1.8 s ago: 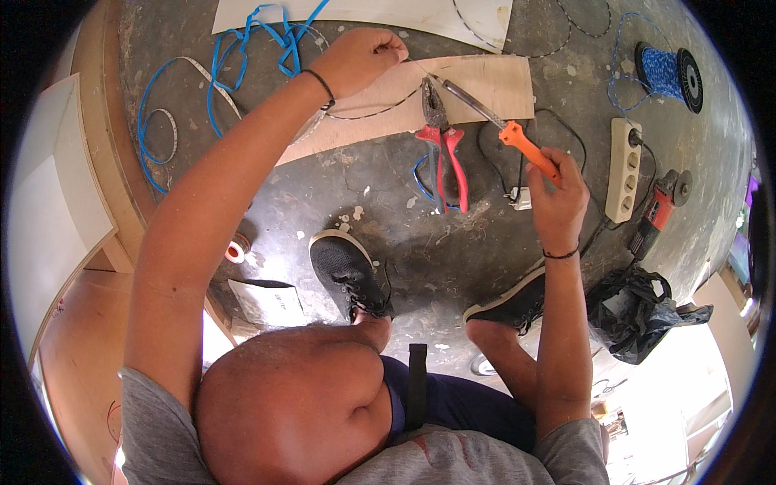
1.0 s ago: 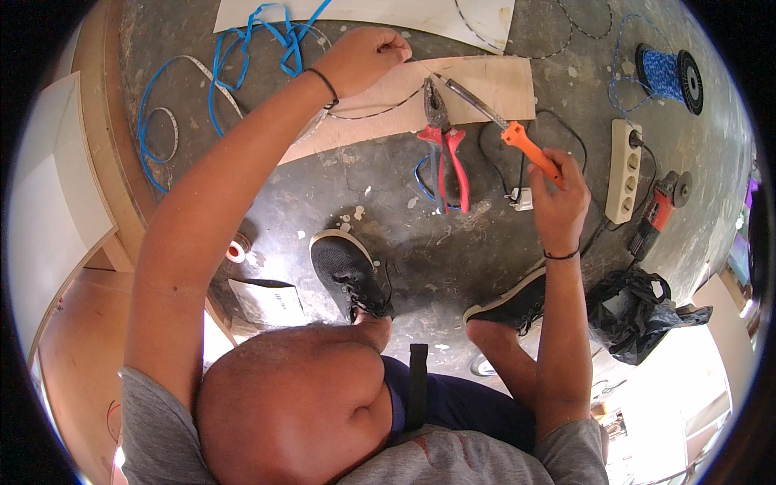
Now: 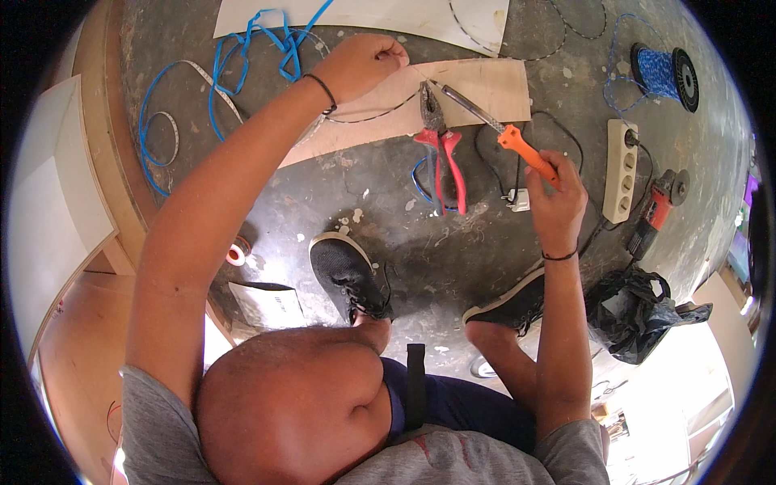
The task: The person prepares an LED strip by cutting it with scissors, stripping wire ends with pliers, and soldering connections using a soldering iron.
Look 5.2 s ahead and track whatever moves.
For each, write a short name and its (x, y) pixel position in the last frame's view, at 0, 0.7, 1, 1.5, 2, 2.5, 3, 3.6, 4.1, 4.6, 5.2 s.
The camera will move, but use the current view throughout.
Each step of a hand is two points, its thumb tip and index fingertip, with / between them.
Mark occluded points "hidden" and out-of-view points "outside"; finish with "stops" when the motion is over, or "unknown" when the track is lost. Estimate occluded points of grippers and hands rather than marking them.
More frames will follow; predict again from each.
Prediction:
orange-handled soldering iron: (508, 135) (508, 134) (511, 133) (543, 134) (521, 146) (506, 141) (504, 141) (505, 140) (507, 140) (507, 140) hidden
thin silver solder wire: (416, 70) (411, 67) (410, 54) (365, 20) (381, 56) (406, 68) stops
left hand: (399, 63)/(395, 61) (398, 59)/(396, 58) (394, 53)/(391, 52) (348, 27)/(351, 28) (362, 53)/(361, 54) (390, 64)/(386, 61) stops

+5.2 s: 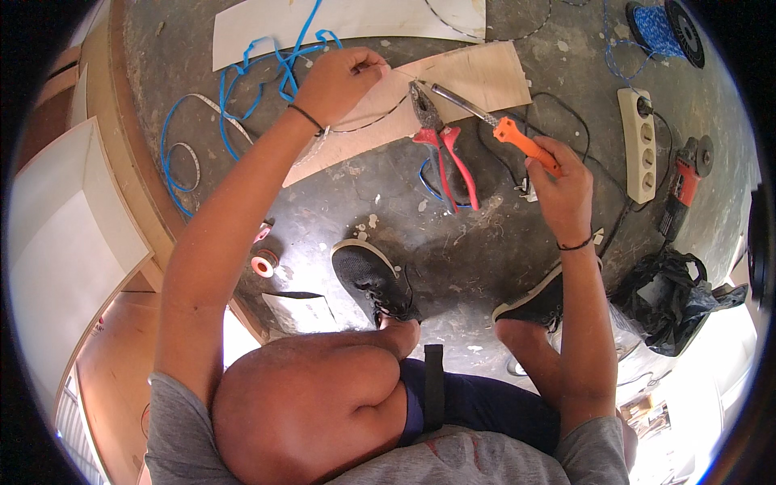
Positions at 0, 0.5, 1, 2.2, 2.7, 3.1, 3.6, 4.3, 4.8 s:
orange-handled soldering iron: hidden hidden (502, 129) (564, 114) (600, 104) stops
red-handled pliers: (436, 137) (436, 137) (436, 137) (436, 137) (436, 137) (436, 137) (434, 136) (426, 261) (415, 271)
thin silver solder wire: (399, 73) (401, 72) (402, 73) (349, 30) (270, 37) (258, 49) hidden hidden hidden
left hand: (383, 72)/(378, 68) (384, 72)/(379, 68) (384, 73)/(380, 70) (332, 37)/(334, 39) (258, 54)/(263, 54) (250, 63)/(255, 64) (275, 68)/(276, 70) (296, 69)/(297, 69) (324, 80)/(325, 82)

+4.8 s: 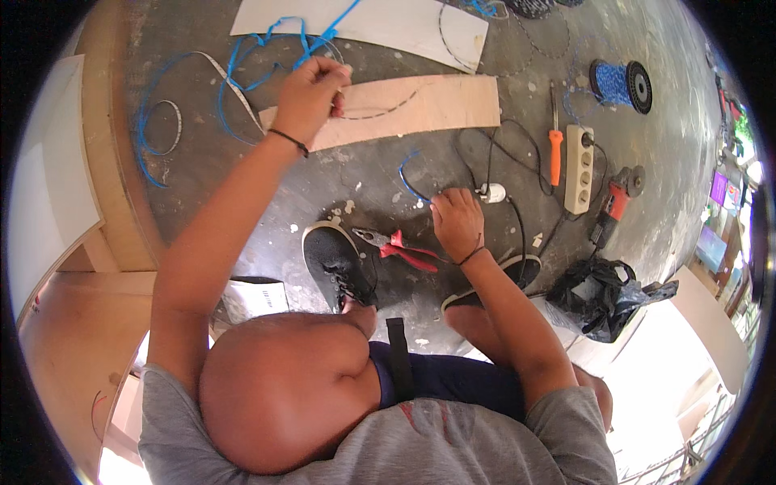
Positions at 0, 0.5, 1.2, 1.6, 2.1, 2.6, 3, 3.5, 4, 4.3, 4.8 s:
short blue-and-white wire: (404, 179) (411, 170) (427, 90) (373, 34) (367, 17) (381, 18) (387, 16) (401, 25) (389, 19) (403, 28) (394, 158)
left hand: (342, 71)/(340, 74) (362, 84)/(357, 90) (392, 113)/(386, 120) (375, 64)/(374, 72) (368, 41)/(372, 54) (399, 43)/(394, 59) (402, 41)/(398, 54) (414, 58)/(409, 64) (406, 44)/(402, 57) (413, 60)/(410, 63) (373, 96)/(381, 97)
right hand: (433, 207)/(435, 197) (427, 201)/(433, 197) (422, 143)/(430, 142) (511, 109)/(461, 85) (525, 141)/(482, 127) (436, 114)/(446, 102) (421, 125)/(436, 113) (435, 125)/(441, 113) (441, 111)/(453, 104) (452, 114)/(445, 123) (450, 159)/(455, 166)

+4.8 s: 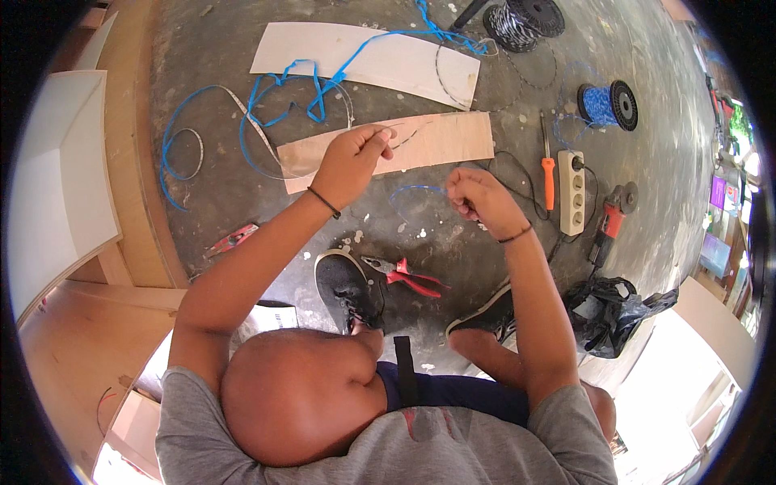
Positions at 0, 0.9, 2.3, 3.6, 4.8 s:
orange-handled soldering iron: (548, 162) (548, 162) (473, 211) (462, 214) (462, 212)
short blue-and-white wire: (403, 190) (400, 156) (393, 159) stops
left hand: (384, 135)/(391, 136) (403, 148)/(402, 143) (407, 143)/(399, 141) stops
right hand: (452, 191)/(456, 197) (425, 180)/(422, 183) (454, 230)/(458, 224) (448, 234)/(450, 229) (450, 233)/(450, 229)

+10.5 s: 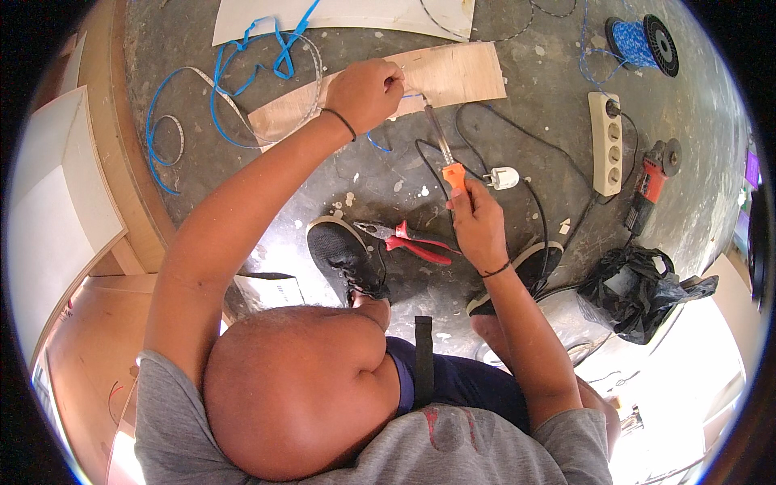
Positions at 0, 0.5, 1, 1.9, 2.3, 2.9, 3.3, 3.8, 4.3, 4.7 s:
short blue-and-white wire: (369, 127) (369, 127) (369, 127) (369, 127) (369, 127) (369, 127) (369, 127) (369, 127) (386, 108) (385, 107)
left hand: (399, 84)/(394, 80) (400, 85)/(395, 82) (401, 86)/(396, 81) (400, 85)/(395, 82) (402, 87)/(397, 84) (402, 87)/(402, 88) (401, 87)/(401, 89) (396, 80)/(396, 76) (394, 103)/(382, 84) (395, 99)/(383, 81)

